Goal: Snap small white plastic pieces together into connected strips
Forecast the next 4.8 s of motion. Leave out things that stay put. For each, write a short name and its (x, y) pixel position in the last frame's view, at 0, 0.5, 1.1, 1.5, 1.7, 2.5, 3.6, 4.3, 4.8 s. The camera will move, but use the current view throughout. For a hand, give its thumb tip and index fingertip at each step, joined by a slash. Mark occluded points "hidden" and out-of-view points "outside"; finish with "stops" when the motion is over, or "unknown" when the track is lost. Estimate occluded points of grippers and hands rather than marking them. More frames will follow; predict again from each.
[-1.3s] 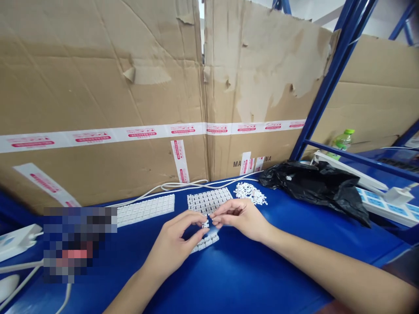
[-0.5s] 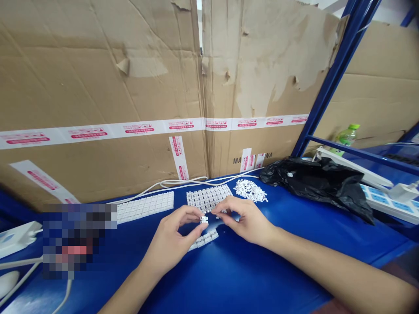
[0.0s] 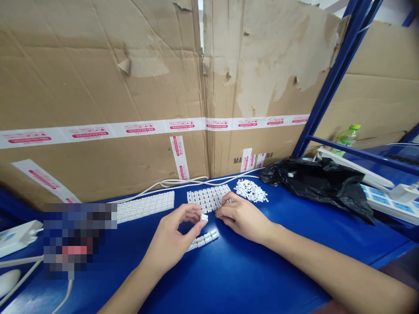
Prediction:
white plastic block: (204, 217) (206, 220) (210, 222) (205, 215) (209, 219) (215, 213) stops
tiny white plastic insert: (214, 217) (213, 217) (210, 218) (205, 212) hidden hidden hidden hidden hidden
left hand: (203, 221)/(202, 212) (205, 223)/(204, 213) (210, 229)/(208, 219) (205, 221)/(200, 215) (208, 222)/(203, 214) (83, 211)/(106, 193) (70, 228)/(102, 213) (71, 236)/(101, 215) (77, 232)/(104, 216)
right hand: (221, 218)/(216, 222) (219, 218)/(216, 223) (216, 222)/(215, 227) (216, 227)/(208, 224) (215, 225)/(210, 222) (220, 217)/(215, 213) stops

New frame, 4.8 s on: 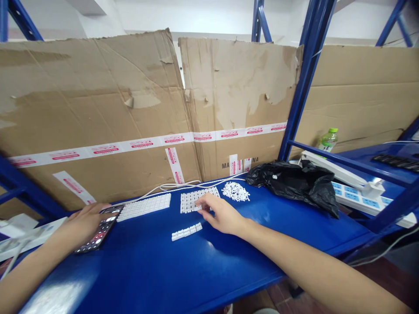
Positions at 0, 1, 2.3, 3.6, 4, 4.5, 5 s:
white plastic block: (198, 208) (199, 206) (187, 203) (192, 205) stops
left hand: (96, 225)/(115, 214) (118, 202)/(124, 188) (190, 204)/(192, 200) (195, 208)/(196, 204) stops
right hand: (201, 212)/(197, 209) (204, 209)/(198, 207) (235, 179)/(231, 178) (227, 186)/(225, 184) (228, 185)/(225, 185) stops

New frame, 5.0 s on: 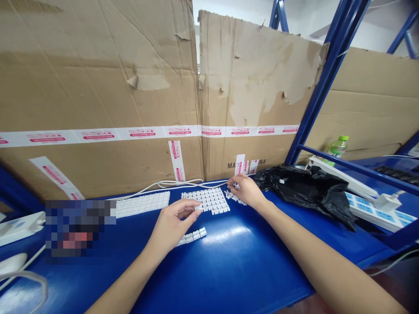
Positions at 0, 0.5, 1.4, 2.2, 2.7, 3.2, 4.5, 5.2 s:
white plastic block: (198, 208) (200, 210) (205, 215) (208, 216) (209, 219) (209, 214) hidden hidden
tiny white plastic insert: (236, 185) (208, 212) (207, 216) hidden hidden hidden hidden hidden
left hand: (200, 211)/(202, 206) (202, 213)/(203, 206) (209, 221)/(208, 210) (206, 216)/(207, 197) (208, 222)/(210, 200) (205, 214)/(205, 203) (191, 240)/(190, 238) (189, 209)/(186, 218)
right hand: (232, 187)/(227, 187) (211, 212)/(211, 210) (211, 215)/(210, 215) (208, 225)/(204, 214) (210, 221)/(205, 217) (210, 219)/(208, 215) (206, 241)/(201, 235) (218, 209)/(210, 211)

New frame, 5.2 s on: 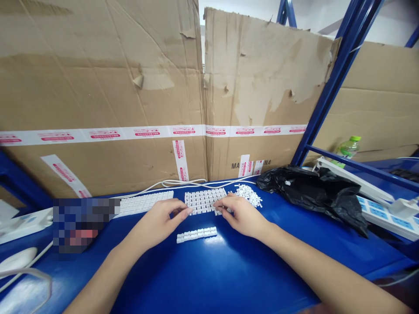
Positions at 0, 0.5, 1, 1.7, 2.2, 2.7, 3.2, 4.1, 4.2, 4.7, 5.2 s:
white plastic block: hidden (217, 220) (205, 214) (197, 205) (197, 205) (205, 214) (209, 218) stops
tiny white plastic insert: hidden hidden hidden hidden (236, 186) (210, 210) (208, 211) (210, 212) (211, 212) (211, 214) (209, 215)
left hand: (193, 209)/(189, 218) (190, 206)/(185, 218) (209, 219)/(213, 208) (201, 206)/(201, 203) (199, 207)/(201, 204) (210, 219)/(209, 214) (212, 224)/(212, 217) (211, 223)/(211, 215) (211, 223)/(211, 215) (212, 224)/(213, 216) (211, 221)/(213, 211)
right hand: (222, 210)/(213, 212) (221, 224)/(212, 218) (210, 226)/(207, 224) (239, 193)/(238, 195) (240, 186)/(236, 188) (216, 211)/(210, 212) (214, 214)/(210, 212) (219, 218)/(213, 219) (219, 218)/(215, 220) (219, 219)/(215, 220) (217, 216)/(209, 219)

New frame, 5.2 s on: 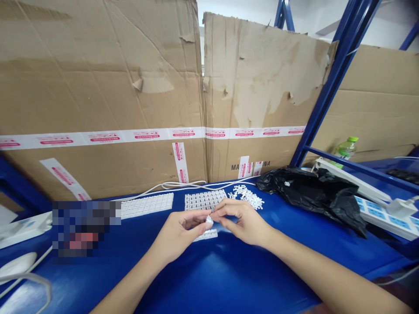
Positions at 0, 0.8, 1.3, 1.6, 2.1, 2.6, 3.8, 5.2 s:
white plastic block: (209, 221) (207, 214) (208, 218) (208, 218) (208, 219) (212, 222) (222, 232) hidden
left hand: (212, 224)/(214, 214) (207, 218)/(208, 211) (207, 220)/(211, 214) (206, 221)/(210, 219) (208, 222)/(211, 224) (211, 226)/(214, 216) (191, 251)/(194, 233) (199, 243)/(197, 239)
right hand: (218, 219)/(210, 222) (215, 219)/(213, 211) (214, 222)/(216, 215) (213, 220)/(217, 212) (212, 222)/(217, 212) (211, 224)/(210, 215) (219, 244)/(214, 231) (210, 244)/(206, 232)

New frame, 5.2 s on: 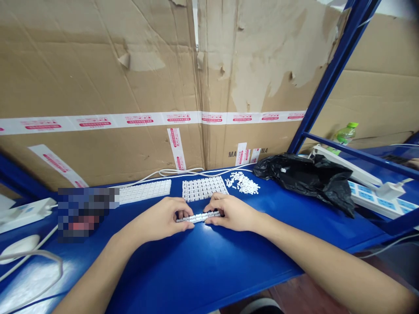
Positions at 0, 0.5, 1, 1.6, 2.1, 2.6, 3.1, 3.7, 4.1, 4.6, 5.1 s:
white plastic block: hidden hidden (219, 203) (201, 201) (196, 196) (198, 199) (195, 197) (198, 200) (200, 200) stops
tiny white plastic insert: hidden hidden hidden hidden hidden hidden (237, 172) (208, 198) (205, 200) (208, 199) (208, 200)
left hand: (196, 225)/(194, 221) (191, 197)/(182, 210) (193, 196)/(184, 211) (205, 205)/(204, 197) (200, 199)/(199, 195) (201, 200)/(200, 197) (199, 199)/(201, 194) (203, 204)/(202, 195) (202, 204)/(204, 192) stops
right hand: (206, 225)/(203, 215) (225, 196)/(218, 200) (221, 205)/(216, 202) (214, 199)/(210, 195) (236, 180)/(232, 179) (239, 176)/(235, 177) (240, 173)/(235, 173) (214, 198)/(207, 199) (215, 201)/(204, 203) (211, 202)/(211, 196) (214, 199)/(212, 201)

